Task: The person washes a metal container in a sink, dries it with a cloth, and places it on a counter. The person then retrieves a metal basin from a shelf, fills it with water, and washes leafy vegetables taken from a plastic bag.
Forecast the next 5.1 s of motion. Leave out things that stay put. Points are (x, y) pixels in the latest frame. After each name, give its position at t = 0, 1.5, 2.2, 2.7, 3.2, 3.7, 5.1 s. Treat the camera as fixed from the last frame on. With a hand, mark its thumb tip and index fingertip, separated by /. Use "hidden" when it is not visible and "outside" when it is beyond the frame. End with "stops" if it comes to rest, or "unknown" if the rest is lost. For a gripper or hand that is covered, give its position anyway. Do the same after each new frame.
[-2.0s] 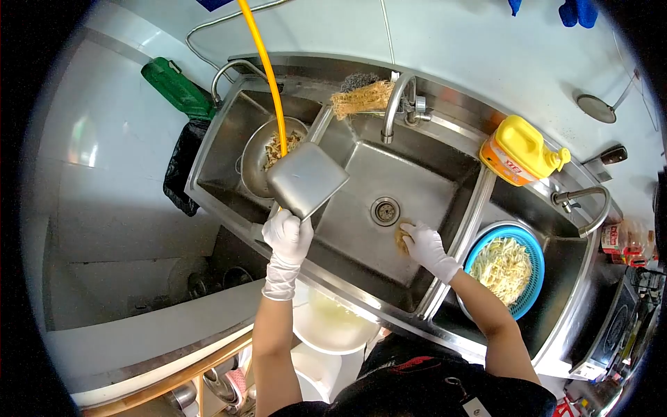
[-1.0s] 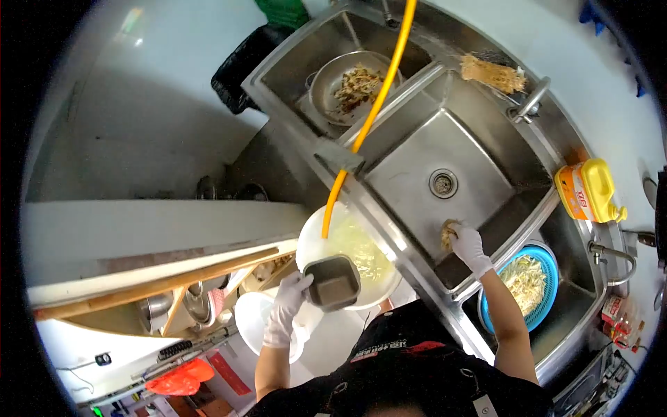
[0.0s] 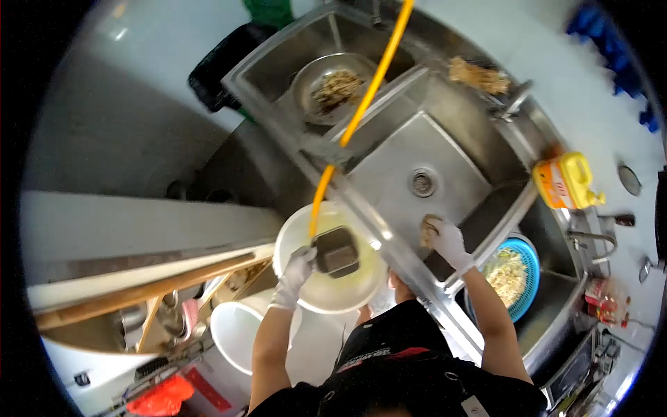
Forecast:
square steel container: (336, 251) (346, 271) (440, 211) (442, 199) (481, 171) (536, 195) (528, 199)
beige scrubbing cloth: (428, 231) (481, 74) (481, 74) (481, 74) (481, 74) (481, 74) hidden
left hand: (314, 248)/(315, 252) (326, 271)/(321, 276) (417, 199)/(416, 200) (414, 196)/(412, 196) (442, 185)/(435, 180) (475, 199)/(477, 189) (494, 210)/(496, 195)
right hand: (432, 229)/(431, 220) (386, 259)/(383, 250) (465, 215)/(464, 217) (464, 200)/(466, 202) (505, 207)/(506, 202) (548, 262)/(554, 258) (499, 328)/(505, 318)

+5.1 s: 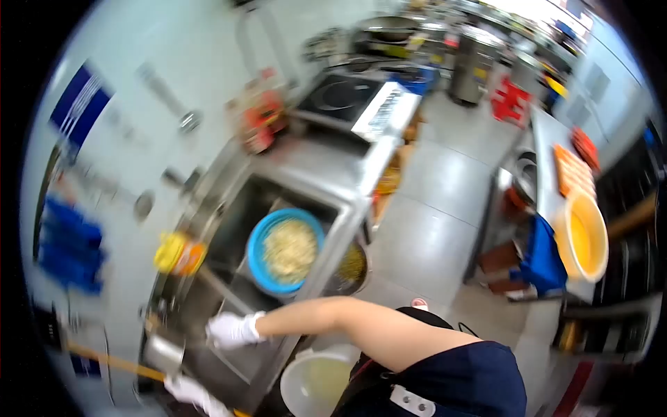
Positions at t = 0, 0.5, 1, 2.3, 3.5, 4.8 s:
square steel container: (164, 353) (210, 301) (290, 221) (573, 241) (575, 226) (575, 225)

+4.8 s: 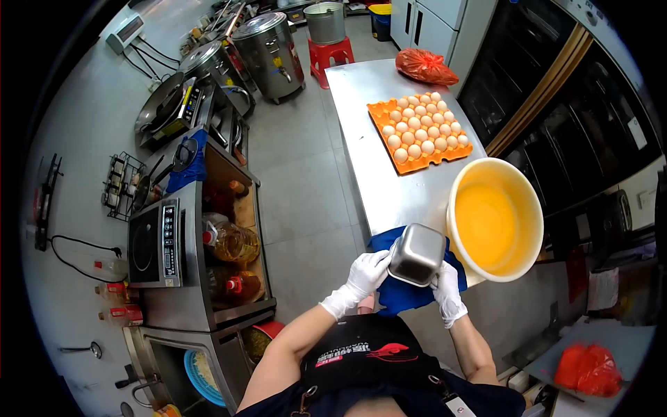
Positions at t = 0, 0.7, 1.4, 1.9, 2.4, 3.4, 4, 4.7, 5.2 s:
square steel container: (418, 254) (410, 221) (404, 243) (419, 255) (401, 272) hidden hidden hidden hidden
left hand: (385, 267)/(390, 256) (301, 328)/(299, 323) (268, 372)/(269, 369) (257, 384)/(260, 383) (268, 407)/(272, 406) outside outside outside outside
right hand: (435, 263)/(431, 266) (413, 242)/(412, 240) (428, 255)/(424, 256) (432, 265)/(432, 261) (376, 290)/(391, 289) (172, 373)/(172, 370) outside outside outside

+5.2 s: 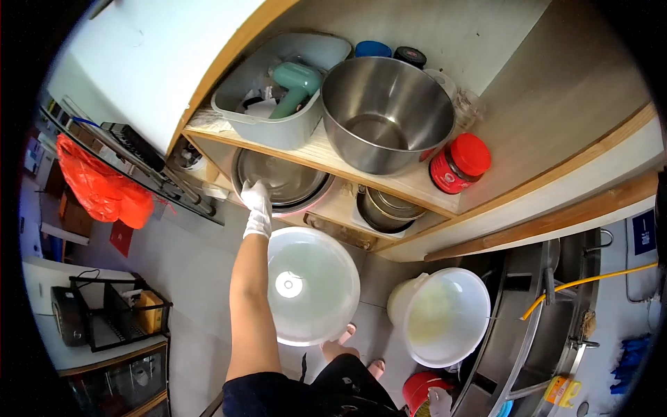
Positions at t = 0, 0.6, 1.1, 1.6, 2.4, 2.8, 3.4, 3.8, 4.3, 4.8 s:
round steel basin: (281, 176) (281, 176) (273, 170) (275, 168) (279, 176) (318, 302) (500, 396) (572, 402) (571, 399) (554, 365)
clear round plastic tub: (273, 177) (201, 312) (198, 364) (190, 337) (192, 266) (240, 183) hidden hidden hidden hidden
left hand: (260, 181)/(255, 176) (195, 348)/(184, 334) (202, 390)/(192, 382) (191, 364)/(182, 354) (180, 295)/(173, 284) (221, 206)/(215, 196) (286, 199)/(284, 193) (346, 308)/(344, 299) (508, 396)/(508, 389) (536, 363)/(533, 359)
right hand: (432, 392)/(431, 388) (347, 249)/(338, 252) (304, 172)/(304, 175) (304, 178)/(307, 181) (319, 180)/(321, 180) (372, 333)/(371, 327) outside (568, 415)/(570, 414) (561, 415)/(560, 416) (549, 388)/(544, 391)

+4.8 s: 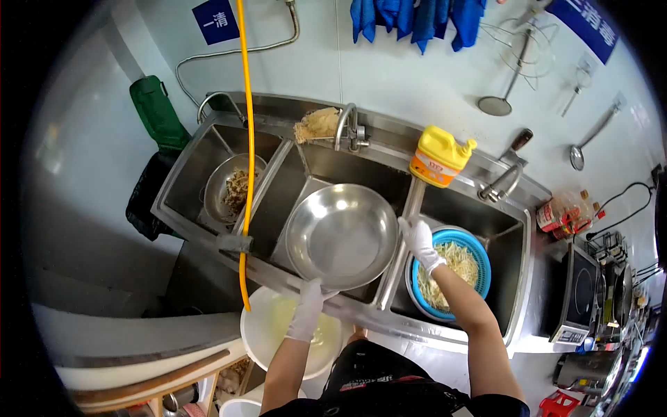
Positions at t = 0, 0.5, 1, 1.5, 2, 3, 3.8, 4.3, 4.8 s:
round steel basin: (342, 237) (336, 223) (341, 220) (331, 210) (341, 217) (332, 220) (333, 226) stops
left hand: (323, 279)/(324, 272) (310, 256)/(311, 251) (314, 252)/(315, 246) (310, 243)/(307, 237) (312, 247)/(311, 243) (300, 241)/(294, 225) (362, 170)/(363, 174) (366, 136)/(368, 140) (363, 140)/(366, 143)
right hand: (400, 221)/(407, 225) (366, 140)/(368, 137) (370, 148)/(369, 147) (369, 148)/(369, 147) (366, 141)/(368, 141) (433, 238)/(429, 242) (467, 314)/(461, 315) stops

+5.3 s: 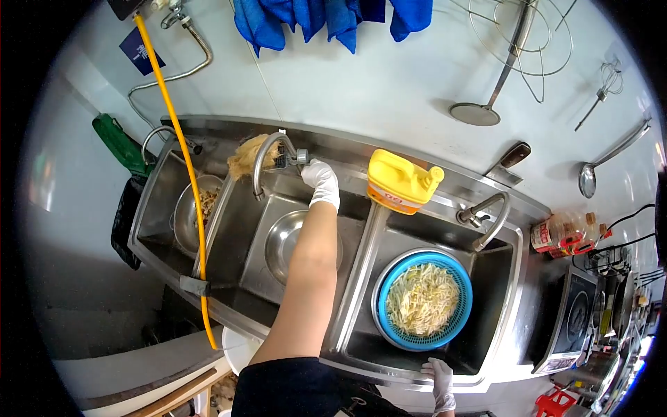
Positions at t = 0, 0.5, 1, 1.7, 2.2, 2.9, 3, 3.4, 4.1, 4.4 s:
left hand: (312, 162)/(316, 165) (310, 163)/(314, 165) (326, 182)/(331, 189) outside outside outside outside unknown
right hand: (436, 361)/(430, 360) (437, 362)/(431, 360) (447, 385)/(444, 380) outside outside unknown

